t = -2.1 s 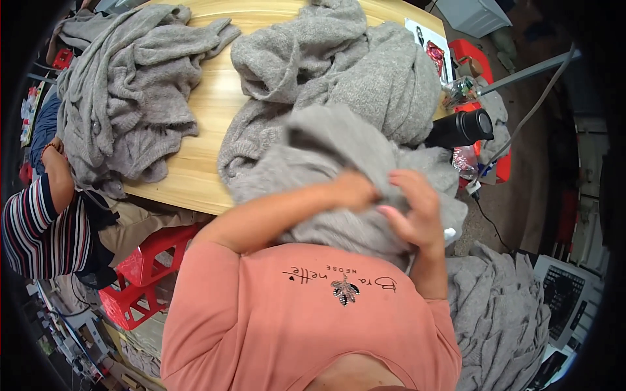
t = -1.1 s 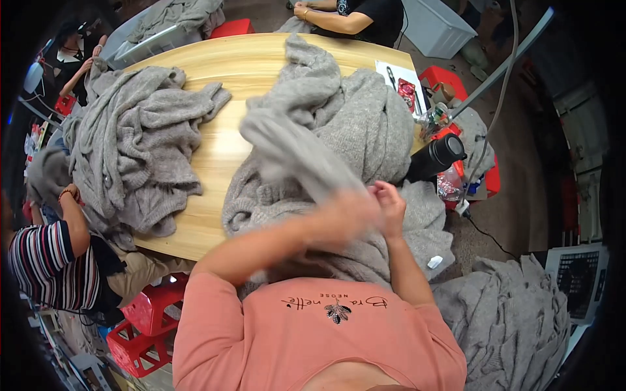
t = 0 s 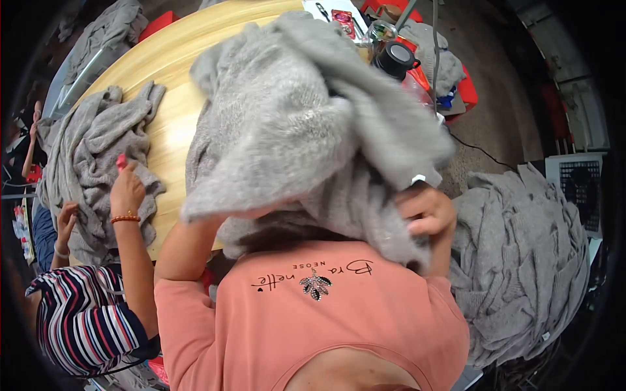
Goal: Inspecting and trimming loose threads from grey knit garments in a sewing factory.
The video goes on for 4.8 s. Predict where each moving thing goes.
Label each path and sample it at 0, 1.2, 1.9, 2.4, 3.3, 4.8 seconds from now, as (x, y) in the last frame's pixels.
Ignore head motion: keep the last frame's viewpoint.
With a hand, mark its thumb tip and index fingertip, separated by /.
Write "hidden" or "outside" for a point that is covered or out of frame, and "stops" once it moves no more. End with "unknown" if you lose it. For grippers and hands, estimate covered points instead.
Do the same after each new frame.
grey knit cardigan: (313, 147) (203, 162) (293, 160) (284, 185) (298, 163) (272, 159)
left hand: (281, 191)/(289, 149) (194, 92)/(171, 27) (261, 207)/(265, 195) (224, 252)/(204, 240) (220, 56)/(218, 42) (279, 169)/(275, 163)
right hand: (411, 235)/(410, 225) (288, 211)/(269, 196) (347, 204)/(331, 184) (350, 196)/(326, 152) (389, 177)/(407, 150) (319, 207)/(304, 204)

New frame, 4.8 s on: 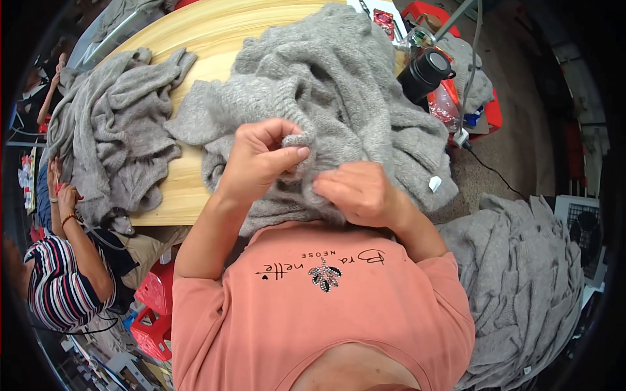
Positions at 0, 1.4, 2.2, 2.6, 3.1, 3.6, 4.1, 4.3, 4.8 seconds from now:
grey knit cardigan: (298, 137) (305, 125) (304, 135) (298, 139) (296, 138) (295, 136) (307, 143) stops
left hand: (304, 147)/(301, 141) (264, 165)/(273, 156) (273, 182)/(286, 176) (290, 175)/(292, 168) (284, 172)/(291, 167) (277, 162)/(283, 152) (293, 154)/(292, 157) (293, 159)/(294, 160) (298, 159)/(298, 159)
right hand: (335, 193)/(322, 186) (289, 164)/(291, 156) (307, 171)/(306, 171) (313, 172)/(311, 165) (318, 170)/(310, 161) (327, 156)/(327, 144) (361, 127)/(358, 125) (360, 126)/(357, 125) (335, 151)/(346, 124)

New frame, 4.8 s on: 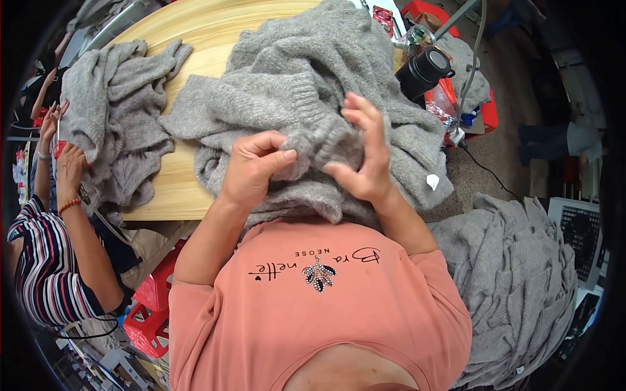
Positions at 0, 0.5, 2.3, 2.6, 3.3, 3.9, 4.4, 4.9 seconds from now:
grey knit cardigan: (303, 137) (292, 132) (317, 122) (315, 122) (309, 121) (293, 121) (288, 128) (285, 126)
left hand: (293, 152)/(293, 152) (288, 153)/(286, 157) (295, 172)/(296, 168) (299, 170)/(297, 172) (287, 171)/(294, 164) (288, 175)/(290, 165) (281, 161)/(286, 156) (293, 160)/(295, 155)
right hand: (332, 145)/(343, 118) (298, 161)/(300, 153) (315, 198)/(315, 185) (313, 199)/(320, 191) (303, 195)/(304, 184) (305, 177)/(303, 168) (300, 166)/(305, 158) (312, 147)/(313, 144)

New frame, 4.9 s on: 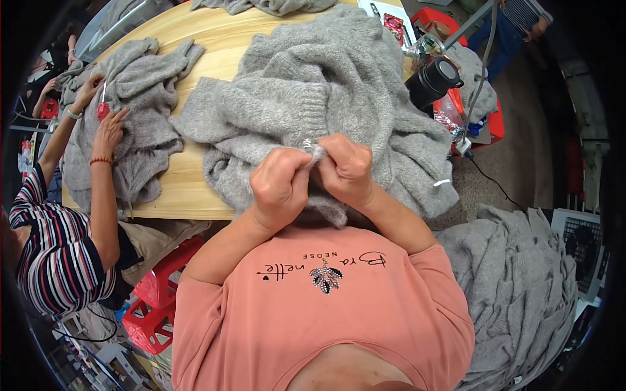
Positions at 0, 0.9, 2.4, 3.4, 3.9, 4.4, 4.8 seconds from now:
grey knit cardigan: (298, 127) (302, 117) (313, 148) (300, 130) (299, 130) (296, 135) (297, 137)
left hand: (304, 161)/(307, 156) (293, 161)/(298, 160) (287, 158)/(284, 161) (304, 156)/(306, 163) (295, 167)/(301, 156) (301, 171)/(299, 163) (291, 172)/(296, 162)
right hand: (324, 149)/(325, 146) (312, 168)/(313, 161) (362, 185)/(354, 180) (320, 170)/(319, 167) (312, 161)/(311, 159) (317, 167)/(313, 164) (312, 168)/(311, 161)

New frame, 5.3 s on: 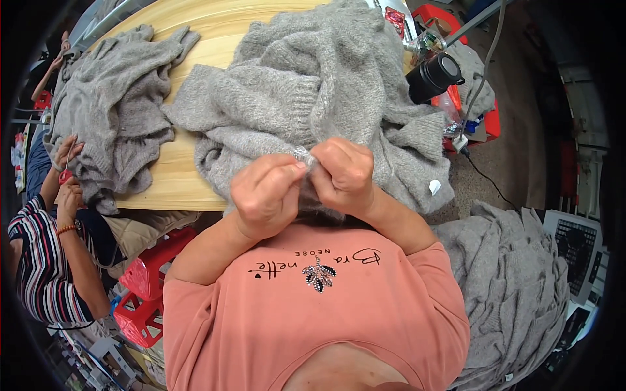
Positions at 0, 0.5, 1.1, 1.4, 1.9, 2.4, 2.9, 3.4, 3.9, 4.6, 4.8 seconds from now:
grey knit cardigan: (293, 132) (295, 135) (292, 129) (296, 137) (301, 146) (301, 147) (299, 145) (292, 127) (286, 120) (293, 128) (290, 130)
left hand: (293, 168)/(298, 167) (284, 155)/(285, 149) (292, 160)/(294, 160) (275, 164)/(281, 169) (219, 186)/(221, 194) (187, 184)/(197, 189) (193, 184)/(198, 190) (299, 148)/(305, 147) (286, 159)/(287, 149) (284, 163)/(288, 155) (294, 176)/(295, 172)
right hand: (314, 161)/(318, 158) (354, 134)/(352, 115) (308, 158)/(298, 140) (326, 149)/(323, 122) (357, 160)/(344, 148) (373, 203)/(381, 185) (340, 155)/(321, 141) (326, 166)/(315, 160) (310, 156)/(298, 151) (308, 159)/(302, 150) (320, 164)/(314, 153)

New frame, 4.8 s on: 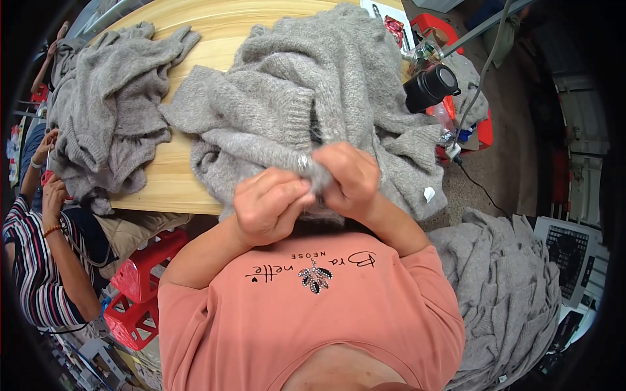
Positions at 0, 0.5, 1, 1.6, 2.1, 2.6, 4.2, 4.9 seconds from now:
grey knit cardigan: (293, 137) (296, 143) (321, 149) (409, 151) (463, 213) (324, 180) (326, 201) (345, 112)
left hand: (295, 183)/(298, 179) (198, 68)/(206, 52) (261, 341)/(245, 23) (461, 93)/(469, 70) (509, 176)/(521, 112) (254, 216)/(254, 194) (341, 182)/(350, 171) outside
right hand: (321, 172)/(317, 161) (358, 218)/(360, 181) (278, 161)/(258, 111) (391, 75)/(385, 39) (341, 64)/(358, 53) (344, 153)/(351, 140) (358, 122)/(359, 125) (433, 188)/(441, 184)

